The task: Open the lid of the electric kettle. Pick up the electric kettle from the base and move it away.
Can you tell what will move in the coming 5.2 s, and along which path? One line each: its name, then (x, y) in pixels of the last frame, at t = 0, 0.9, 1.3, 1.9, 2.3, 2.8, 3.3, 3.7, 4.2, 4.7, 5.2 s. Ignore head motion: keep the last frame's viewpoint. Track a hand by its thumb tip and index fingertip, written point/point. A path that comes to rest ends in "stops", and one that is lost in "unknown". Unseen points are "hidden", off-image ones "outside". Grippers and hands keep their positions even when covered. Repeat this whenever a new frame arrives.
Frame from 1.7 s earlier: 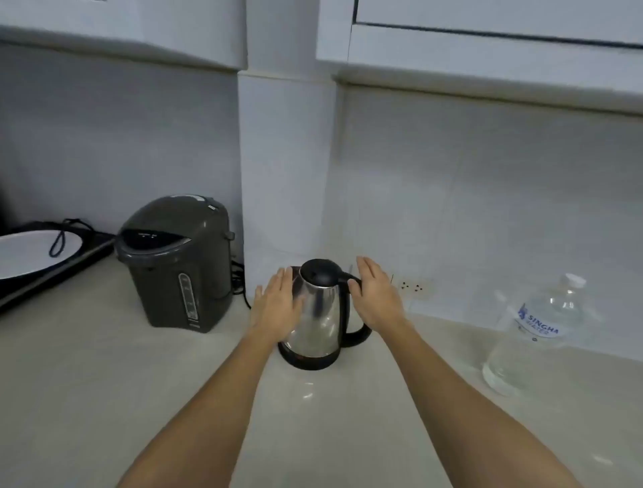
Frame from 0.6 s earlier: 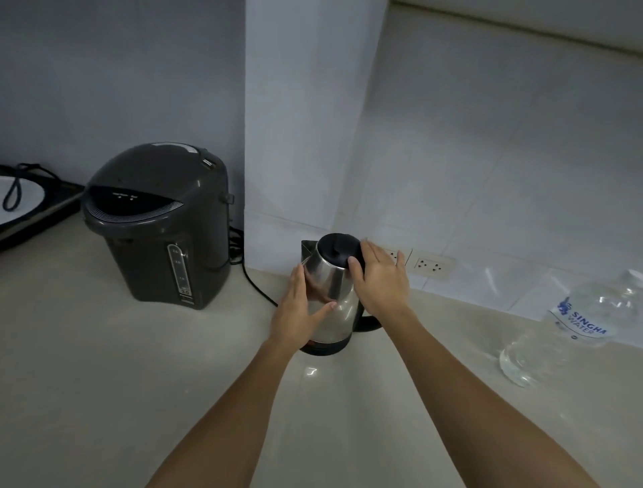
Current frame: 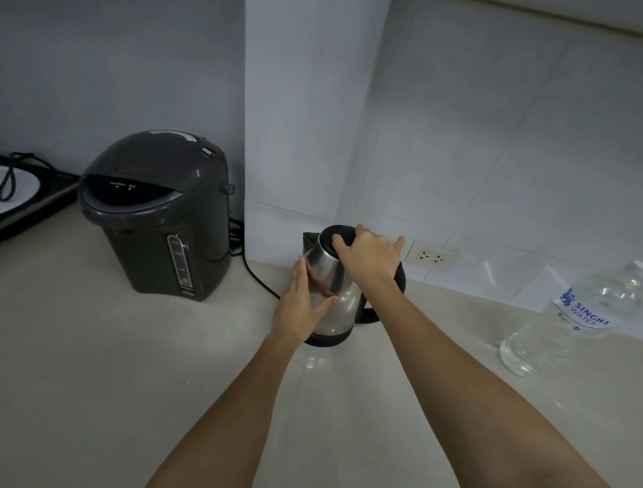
stainless steel electric kettle: (334, 288) (335, 287) (339, 286) (339, 287) (339, 287) (339, 287) (350, 276) (411, 283) (473, 351) (481, 385) (476, 395)
left hand: (340, 296)/(300, 254) (340, 297)/(300, 255) (339, 298)/(300, 255) (340, 298)/(302, 256) (339, 298)/(301, 255) (339, 298)/(302, 255) (352, 288)/(314, 242) (417, 300)/(378, 254) (484, 373)/(439, 318) (494, 415)/(445, 349) (492, 424)/(440, 360)
right hand: (341, 232)/(359, 244) (345, 234)/(355, 246) (375, 220)/(373, 241) (420, 264)/(397, 262) (384, 290)/(397, 273) (388, 286)/(395, 277) (405, 276)/(412, 268) (475, 287)/(483, 276) (542, 359)/(548, 346) (550, 397)/(554, 382) (544, 403)/(547, 389)

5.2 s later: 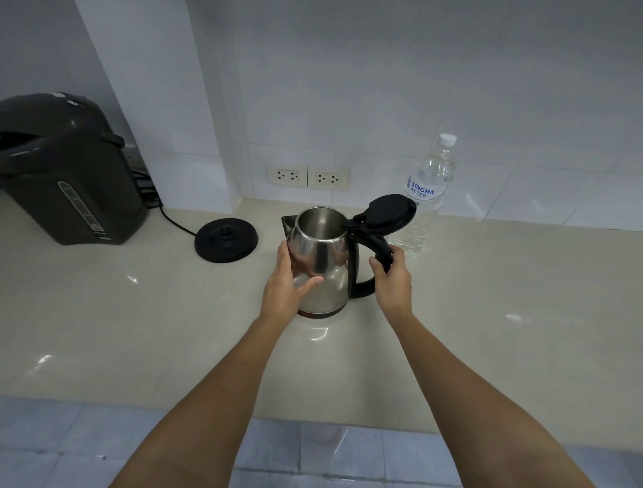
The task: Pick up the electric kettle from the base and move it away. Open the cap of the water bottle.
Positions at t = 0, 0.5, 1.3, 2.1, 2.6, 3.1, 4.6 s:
clear plastic water bottle: (424, 194) (424, 194) (424, 194) (424, 194) (424, 200) (430, 201) (445, 306)
white bottle cap: (447, 140) (447, 140) (447, 140) (447, 140) (447, 140) (456, 143) (496, 237)
left hand: (324, 276)/(287, 239) (323, 275)/(286, 239) (364, 178)/(356, 146) (451, 179)/(430, 149) (451, 195)/(403, 170) (451, 202)/(416, 181) (474, 319)/(432, 263)
right hand: (373, 259)/(381, 249) (376, 266)/(381, 242) (463, 220)/(470, 194) (499, 162)/(495, 142) (459, 142)/(450, 128) (441, 150)/(449, 147) (462, 235)/(489, 235)

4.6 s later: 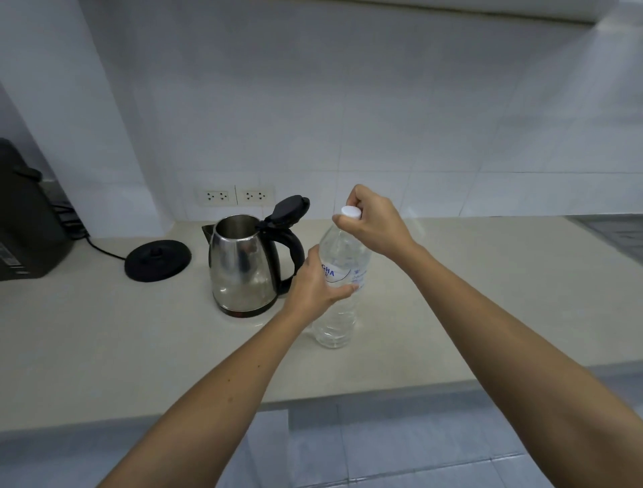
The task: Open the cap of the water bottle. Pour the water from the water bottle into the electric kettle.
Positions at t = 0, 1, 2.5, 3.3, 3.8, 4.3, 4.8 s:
clear plastic water bottle: (342, 280) (339, 280) (338, 280) (333, 280) (334, 279) (339, 280) (289, 281)
white bottle cap: (351, 212) (351, 212) (377, 203) (402, 328) (409, 328) stops
left hand: (359, 284)/(327, 247) (365, 293)/(325, 255) (363, 296)/(323, 257) (363, 297)/(320, 259) (367, 296)/(320, 259) (367, 297)/(322, 261) (318, 295)/(278, 249)
right hand: (335, 217)/(353, 214) (342, 219)/(347, 215) (365, 216)/(370, 201) (400, 333)/(404, 335) (382, 253)/(375, 244) (356, 241)/(350, 221) (315, 215)/(301, 208)

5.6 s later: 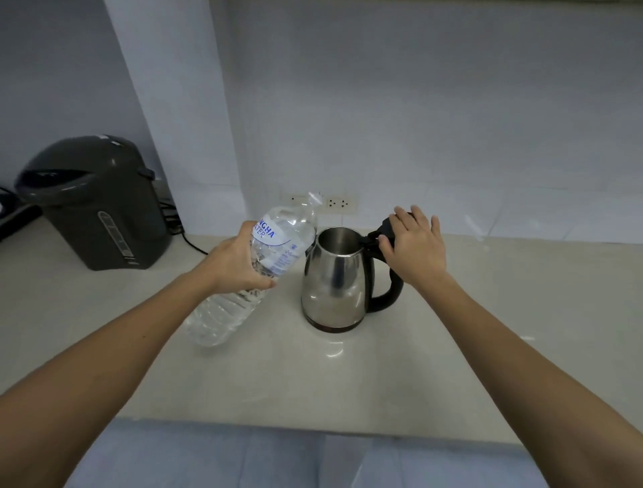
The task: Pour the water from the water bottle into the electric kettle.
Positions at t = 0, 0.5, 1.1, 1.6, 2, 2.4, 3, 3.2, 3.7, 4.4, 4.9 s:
clear plastic water bottle: (256, 270) (257, 260) (252, 251) (249, 248) (247, 243) (241, 236) (238, 224) (234, 219) (231, 213) (229, 222) (231, 223)
left hand: (278, 283)/(264, 231) (268, 276)/(264, 222) (254, 270)/(258, 216) (254, 267)/(258, 214) (249, 265)/(257, 211) (246, 259)/(253, 204) (241, 251)/(249, 193) (238, 246)/(249, 188) (231, 240)/(245, 184) (236, 252)/(243, 194) (232, 251)/(246, 197)

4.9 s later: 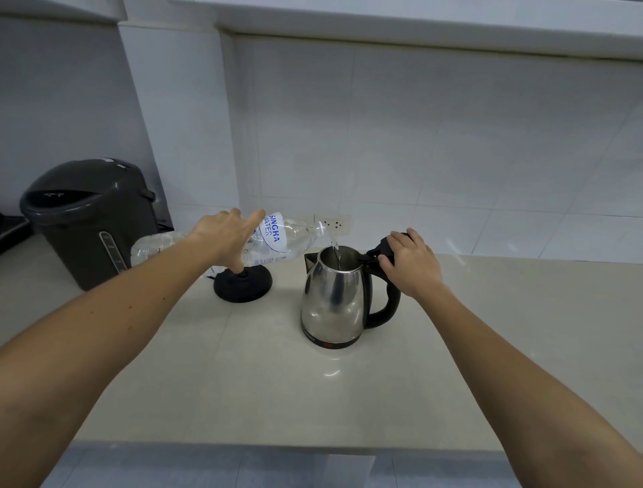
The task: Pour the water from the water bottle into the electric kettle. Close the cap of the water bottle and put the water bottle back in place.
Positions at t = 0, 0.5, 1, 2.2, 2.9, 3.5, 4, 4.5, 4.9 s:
clear plastic water bottle: (239, 241) (245, 248) (265, 275) (425, 333) (435, 329) (448, 332) (444, 330) stops
white bottle cap: hidden hidden hidden (500, 382) (496, 385) (486, 242) (466, 260) stops
left hand: (240, 268)/(253, 217) (247, 272)/(256, 217) (289, 285)/(265, 236) (453, 360)/(404, 308) (467, 358)/(415, 304) (478, 327)/(423, 263) (474, 325)/(428, 273) (475, 325)/(430, 273) (474, 355)/(420, 281)
right hand: (383, 254)/(390, 237) (382, 255)/(390, 236) (383, 254)/(390, 234) (501, 390)/(497, 365) (501, 384)/(500, 387) (480, 247)/(474, 241) (467, 269)/(450, 253) (462, 270)/(455, 259) (480, 265)/(448, 263)

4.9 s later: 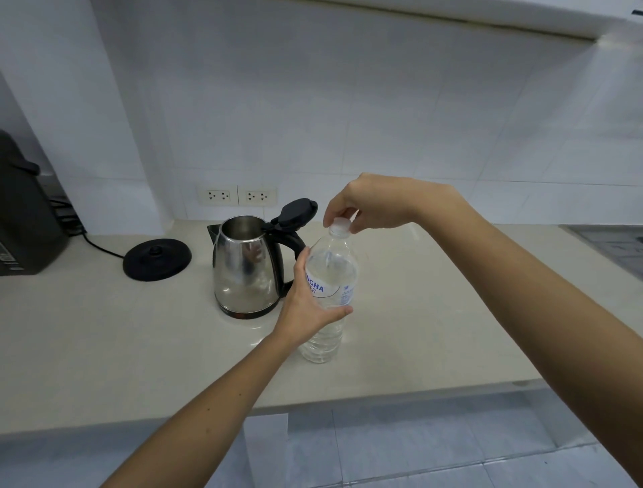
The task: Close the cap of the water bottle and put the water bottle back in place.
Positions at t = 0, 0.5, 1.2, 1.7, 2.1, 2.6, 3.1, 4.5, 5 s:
clear plastic water bottle: (329, 292) (328, 292) (327, 291) (329, 291) (329, 291) (332, 287) (375, 226) (358, 192) (359, 194)
white bottle cap: (341, 223) (338, 225) (335, 224) (339, 227) (339, 228) (343, 223) (392, 162) (364, 148) (365, 151)
left hand: (355, 311)/(310, 246) (353, 309)/(313, 255) (352, 308)/(312, 255) (346, 333)/(312, 281) (344, 339)/(313, 294) (340, 338)/(315, 299) (377, 272)/(357, 244) (362, 222)/(345, 213) (359, 217)/(345, 212)
right hand: (353, 226)/(325, 226) (325, 228)/(355, 222) (324, 231)/(338, 221) (336, 240)/(330, 225) (337, 241)/(327, 229) (342, 234)/(333, 224) (390, 175)/(381, 166) (367, 154)/(359, 148) (368, 154)/(360, 154)

